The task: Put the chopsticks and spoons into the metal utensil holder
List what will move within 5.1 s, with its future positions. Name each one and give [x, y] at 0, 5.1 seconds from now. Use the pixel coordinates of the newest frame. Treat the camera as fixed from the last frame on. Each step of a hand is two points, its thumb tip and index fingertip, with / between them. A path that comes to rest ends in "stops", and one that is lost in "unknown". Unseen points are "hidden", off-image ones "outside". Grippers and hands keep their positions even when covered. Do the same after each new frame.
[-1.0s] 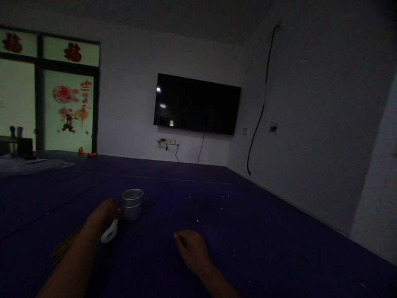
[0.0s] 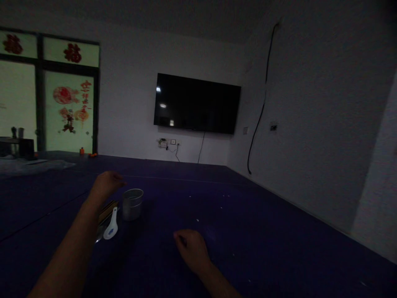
right hand: [176, 234]/[173, 243] [183, 226]/[187, 242]

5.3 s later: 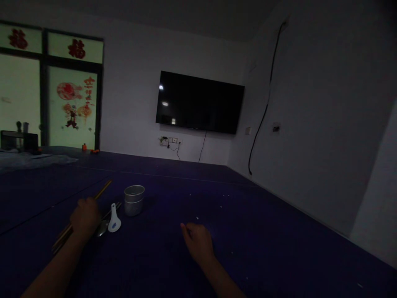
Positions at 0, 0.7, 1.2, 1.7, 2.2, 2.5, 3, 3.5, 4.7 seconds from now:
bundle of wooden chopsticks: [84, 214] [169, 200] [175, 209] [177, 211] [172, 235] [174, 236] [175, 241] [174, 242] [174, 238]
left hand: [93, 206]/[94, 207] [172, 203]/[173, 196] [178, 215]/[180, 217] [178, 218]/[179, 222] [178, 231]/[177, 236] [177, 227]/[178, 235] [171, 231]/[174, 235] [171, 232]/[172, 234] [173, 228]/[173, 226]
right hand: [183, 223]/[186, 238] [170, 238]/[169, 217] [174, 235]/[169, 239] [172, 234]/[168, 244] [177, 238]/[176, 250] [180, 238]/[180, 250] [178, 240]/[180, 252] [177, 242]/[181, 251] [176, 239]/[174, 227]

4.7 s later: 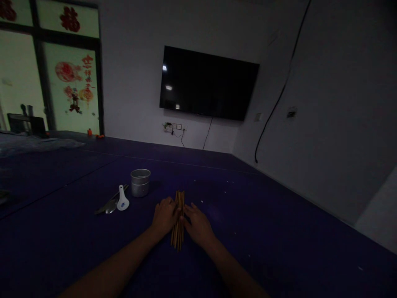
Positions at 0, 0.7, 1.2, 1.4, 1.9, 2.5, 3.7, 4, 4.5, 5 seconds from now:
right hand: [182, 218]/[179, 208] [182, 220]/[176, 209] [181, 220]/[173, 213] [181, 220]/[173, 214] [181, 220]/[174, 215] [183, 219]/[174, 217] [183, 219]/[176, 217] [184, 219]/[175, 217] [184, 218]/[177, 220] [183, 218]/[176, 221]

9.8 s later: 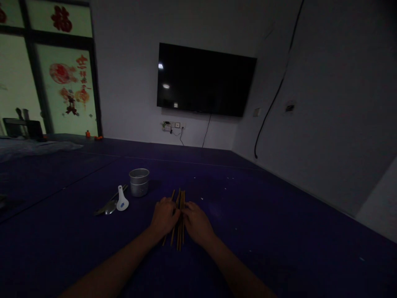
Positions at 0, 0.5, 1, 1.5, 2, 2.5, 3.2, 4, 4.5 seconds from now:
left hand: [177, 209]/[176, 214] [177, 213]/[176, 217] [178, 210]/[175, 214] [177, 209]/[173, 211] [178, 210]/[175, 208] [179, 211]/[178, 208] [179, 210]/[182, 209] stops

